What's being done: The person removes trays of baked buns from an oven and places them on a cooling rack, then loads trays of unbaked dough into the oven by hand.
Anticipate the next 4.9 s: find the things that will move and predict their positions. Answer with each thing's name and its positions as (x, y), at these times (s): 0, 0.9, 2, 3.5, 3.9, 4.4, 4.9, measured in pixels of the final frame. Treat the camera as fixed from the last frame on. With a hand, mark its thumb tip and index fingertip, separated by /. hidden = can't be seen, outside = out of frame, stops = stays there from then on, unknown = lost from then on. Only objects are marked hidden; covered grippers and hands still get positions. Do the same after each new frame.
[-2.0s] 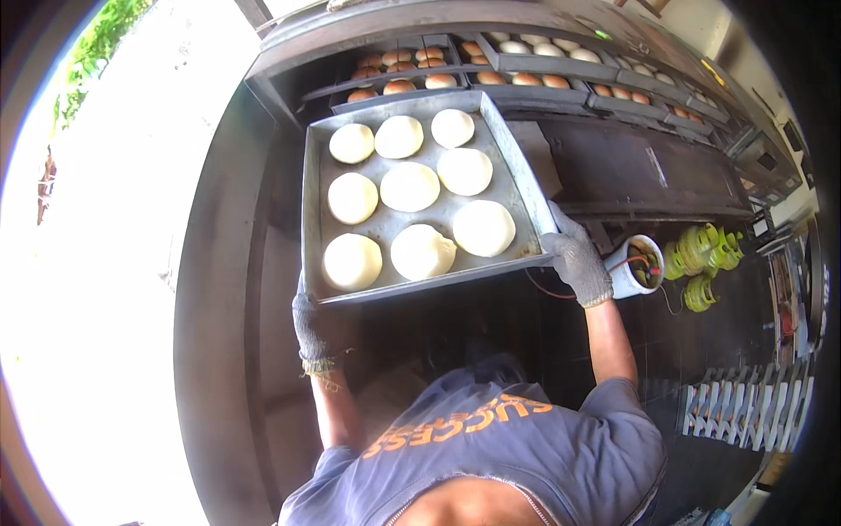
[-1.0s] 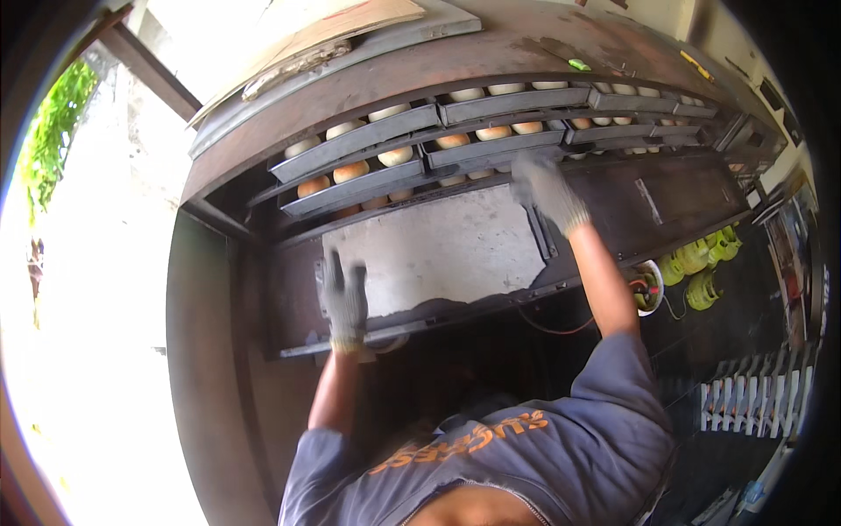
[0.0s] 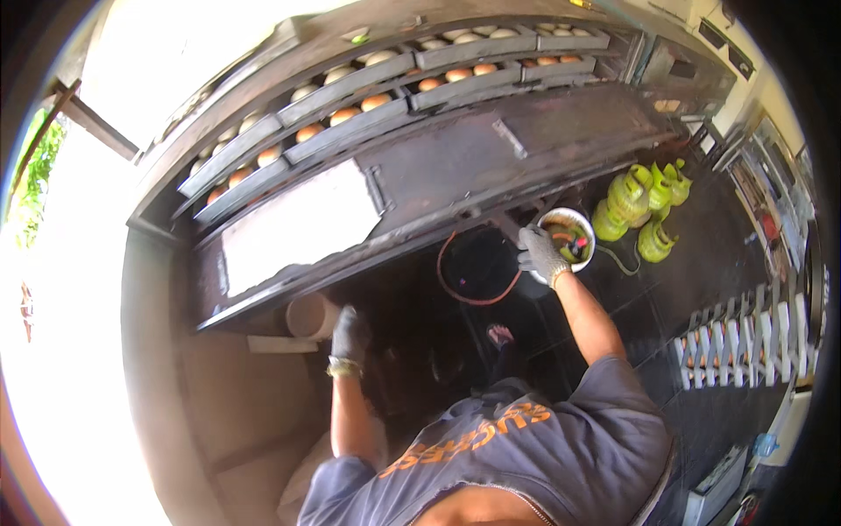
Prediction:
wide steel oven door with windows: (427, 184) (411, 101) (400, 111) stops
metal tray of pale buns: hidden (334, 148) (287, 218) hidden (302, 211) (302, 211) hidden
metal tray of pale buns: hidden (415, 127) (370, 176) hidden (384, 181) (384, 181) hidden
left hand: (356, 321)/(353, 316) (398, 76)/(367, 65) (292, 233)/(297, 243) (417, 372)/(408, 387) (471, 323)/(463, 325) (527, 398)/(513, 401) (529, 249)/(496, 259)
right hand: (522, 233)/(524, 240) (479, 36)/(469, 36) (391, 198)/(394, 189) (478, 148)/(478, 156) (499, 190)/(498, 181) (552, 132)/(551, 139) (545, 148)/(546, 153)

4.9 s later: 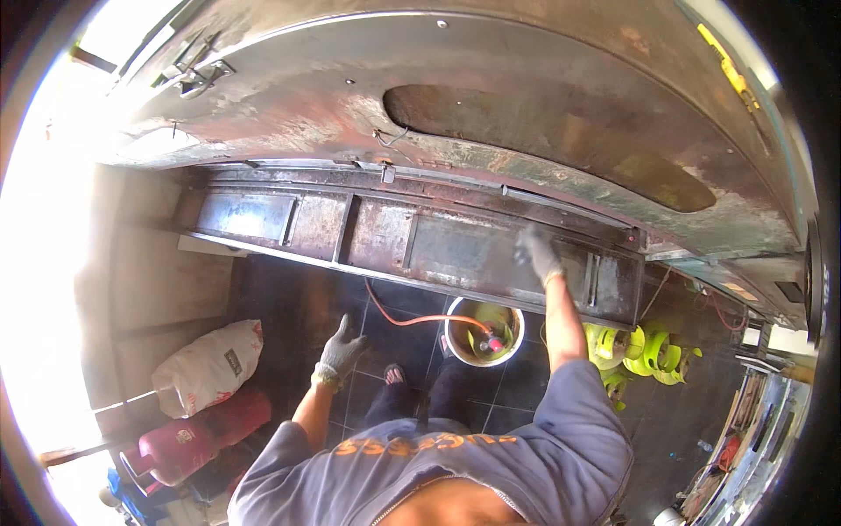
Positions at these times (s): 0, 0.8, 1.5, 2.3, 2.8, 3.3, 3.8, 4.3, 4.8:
long green-fronted oven door: (365, 233) (345, 190) (388, 193) (501, 230) stops
left hand: (367, 340)/(345, 318) (294, 184)/(324, 193) (315, 163)/(322, 158) (416, 411)/(416, 407) (422, 454)/(420, 434) outside outside outside outside
right hand: (523, 230)/(520, 237) (401, 161)/(390, 168) (425, 256)/(433, 258) (297, 454)/(300, 452) outside outside unknown

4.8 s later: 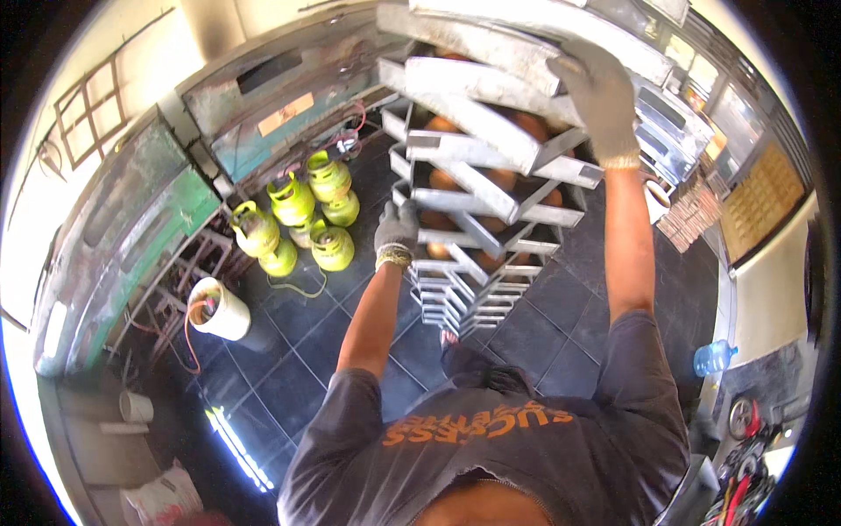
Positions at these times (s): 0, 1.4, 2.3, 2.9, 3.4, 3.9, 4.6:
crisscrossed stack of baked bun trays: (489, 178) (513, 112) (497, 97) (483, 93) (491, 76) (476, 91) (476, 91)
left hand: (412, 210)/(403, 202) (438, 152)/(449, 155) (463, 159)/(467, 154) (404, 199)/(400, 209) (428, 174)/(424, 184) (416, 164)/(413, 174) (412, 157)/(405, 162)
right hand: (556, 63)/(569, 44) (554, 50)/(548, 21) (505, 7)/(510, 6) (498, 2)/outside (501, 6)/outside (532, 77)/(534, 74) (528, 225)/(529, 231)

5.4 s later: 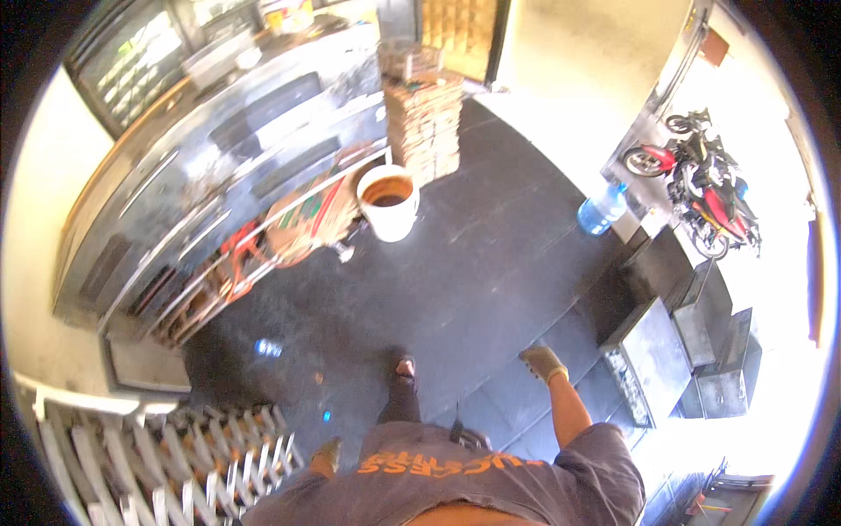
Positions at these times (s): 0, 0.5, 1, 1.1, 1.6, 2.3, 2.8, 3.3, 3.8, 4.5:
left hand: (340, 447)/(337, 443) (460, 165)/(456, 171) (467, 161)/(462, 167) (468, 154)/(463, 160) (469, 58)/(465, 60) (440, 65)/(438, 72) (381, 43)/(377, 45) (368, 42)/(365, 44) (306, 57)/(303, 62) (313, 50)/(313, 53)
right hand: (524, 361)/(522, 360) (536, 304)/(533, 312) (554, 154)/(555, 160) (549, 126)/(550, 130) (539, 102)/(541, 107) (447, 29)/(447, 33) (428, 35)/(431, 36) (357, 26)/(359, 27) (322, 39)/(322, 42) (256, 64)/(257, 68)

